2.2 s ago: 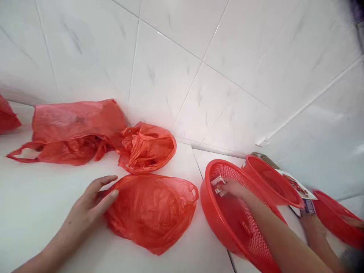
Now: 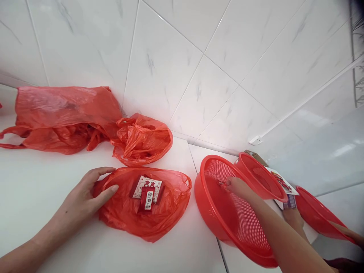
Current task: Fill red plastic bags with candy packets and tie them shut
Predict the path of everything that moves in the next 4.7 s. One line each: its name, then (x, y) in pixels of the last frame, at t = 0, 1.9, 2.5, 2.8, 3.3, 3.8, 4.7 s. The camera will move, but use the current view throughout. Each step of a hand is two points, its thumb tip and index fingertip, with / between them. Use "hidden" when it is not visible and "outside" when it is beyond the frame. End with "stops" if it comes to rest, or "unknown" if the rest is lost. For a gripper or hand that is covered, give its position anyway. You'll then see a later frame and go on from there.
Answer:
open red plastic bag: (145, 203) (146, 204) (146, 208) (151, 207) (155, 204) (150, 204) (151, 201)
red candy packet with white label: hidden (218, 200) (147, 195) (152, 194) (165, 188) (170, 185) (146, 210)
orange-red candy with gold lettering: (235, 220) (235, 220) (235, 220) (235, 220) (132, 203) (132, 214) (133, 205)
small dark red wrapped candy: (222, 184) (133, 178) stops
left hand: (118, 182)/(114, 171) (118, 183)/(114, 172) (112, 192)/(109, 171) (119, 202)/(129, 191) (140, 218)/(143, 216) (139, 234)/(142, 232) (141, 229)/(146, 217)
right hand: (224, 188)/(225, 187) (220, 196)/(225, 196) (142, 201)/(138, 197) (153, 199)/(149, 193) (172, 193)/(168, 186) (177, 190)/(173, 183) (157, 199)/(162, 179)

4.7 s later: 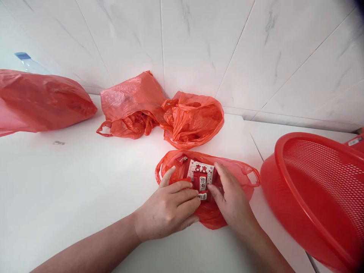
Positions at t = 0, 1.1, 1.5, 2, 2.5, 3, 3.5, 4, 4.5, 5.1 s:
white packet with red pattern: (200, 171) (202, 194) (203, 193) (202, 176) stops
dark red square packet with gold print: (212, 173) (203, 175) (207, 175) (213, 171) stops
red candy packet with white label: (202, 196) (202, 203) (202, 203) (202, 203) (202, 203) (204, 198) (202, 198) (204, 202) (199, 203) (204, 205)
small red wrapped candy: hidden hidden hidden (220, 197) (224, 194) (223, 182) hidden hidden hidden hidden
left hand: (199, 215)/(203, 203) (189, 194)/(198, 189) (192, 197)/(199, 184) (195, 204)/(197, 185) (192, 198)/(195, 194) (193, 202)/(199, 197) (186, 189)/(193, 179) (181, 185)/(191, 176) (181, 184)/(189, 178) (200, 222)/(207, 210)
right hand: (211, 184)/(215, 163) (210, 185)/(210, 168) (215, 185)/(214, 167) (224, 185)/(224, 185) (223, 197)/(223, 190) (227, 184)/(227, 171) (207, 202)/(205, 193) (210, 204)/(211, 207) (208, 204)/(206, 203) (217, 186)/(214, 173)

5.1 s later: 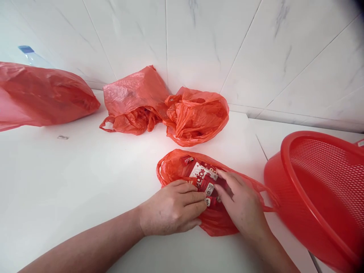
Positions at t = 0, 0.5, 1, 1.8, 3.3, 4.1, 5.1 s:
red candy packet with white label: (207, 202) hidden hidden hidden (200, 198) stops
small red wrapped candy: hidden (218, 198) (225, 190) hidden hidden hidden hidden
left hand: (203, 219)/(209, 207) (205, 222)/(211, 203) (205, 221)/(210, 203) (204, 221)/(212, 204) (180, 174)/(183, 152) (197, 207)/(195, 211) (198, 209)/(199, 213)
right hand: (219, 183)/(217, 170) (228, 183)/(226, 184) (226, 185)/(227, 183) (224, 183)/(217, 174) (227, 172)/(228, 154) (216, 195)/(219, 206) (223, 183)/(219, 171)

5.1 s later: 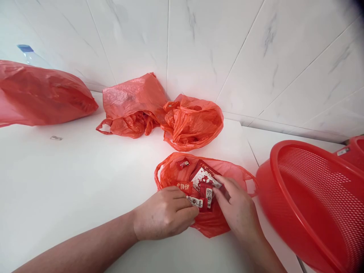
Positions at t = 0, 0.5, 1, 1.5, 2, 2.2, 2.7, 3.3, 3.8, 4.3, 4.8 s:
small red wrapped candy: hidden hidden hidden hidden (224, 184) (221, 188) (224, 192) (227, 185) (223, 192) hidden hidden
right hand: (218, 188)/(214, 176) (219, 186)/(210, 180) (223, 183)/(218, 171) (227, 186)/(221, 175) (227, 189)/(222, 173) (227, 193)/(221, 180) (225, 196)/(222, 186) (227, 188)/(227, 180) (231, 196)/(222, 179) (219, 189)/(217, 188) (220, 187)/(214, 182)

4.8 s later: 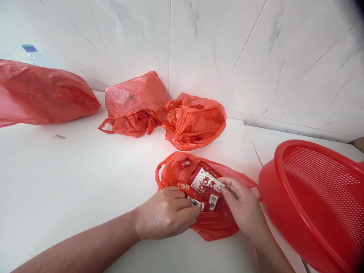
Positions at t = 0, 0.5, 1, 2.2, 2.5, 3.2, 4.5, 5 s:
white packet with red pattern: (206, 183) (208, 185) (209, 183) (199, 188) (198, 188) (202, 181) stops
dark red square packet with gold print: (206, 169) (206, 169) (206, 169) (212, 180) (213, 180) (213, 182) (213, 173) (213, 173)
red candy packet with white label: (196, 204) (197, 202) (198, 211) (197, 208) (197, 208) (197, 208) (197, 208) (201, 197)
left hand: (194, 212)/(197, 214) (192, 201)/(194, 197) (195, 207)/(189, 209) (194, 204)/(196, 206) (192, 202)/(195, 206) (180, 183)/(187, 182) (200, 228)/(204, 228) (201, 228)/(202, 231)
right hand: (222, 187)/(216, 181) (225, 186)/(217, 184) (218, 191)/(215, 185) (221, 187)/(218, 173) (220, 186)/(216, 176) (225, 182)/(216, 176) (237, 184)/(236, 178) (207, 201)/(207, 195)

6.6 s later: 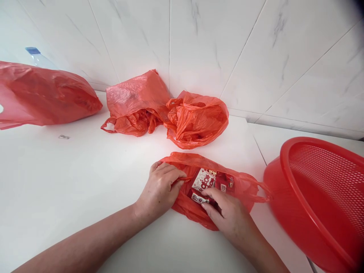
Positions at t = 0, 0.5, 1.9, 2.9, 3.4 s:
red candy packet with white label: (200, 199) (207, 195) hidden hidden hidden
orange-red candy with gold lettering: (185, 180) (198, 194) (202, 199) (200, 197) (200, 195)
left hand: (180, 179)/(186, 180) (184, 191)/(194, 193) (189, 194)/(195, 184) (195, 197)/(199, 194) (195, 195)/(200, 188)
right hand: (207, 203)/(202, 198) (210, 199)/(204, 192) (206, 201)/(205, 208) (207, 201)/(214, 213) (206, 203)/(207, 207)

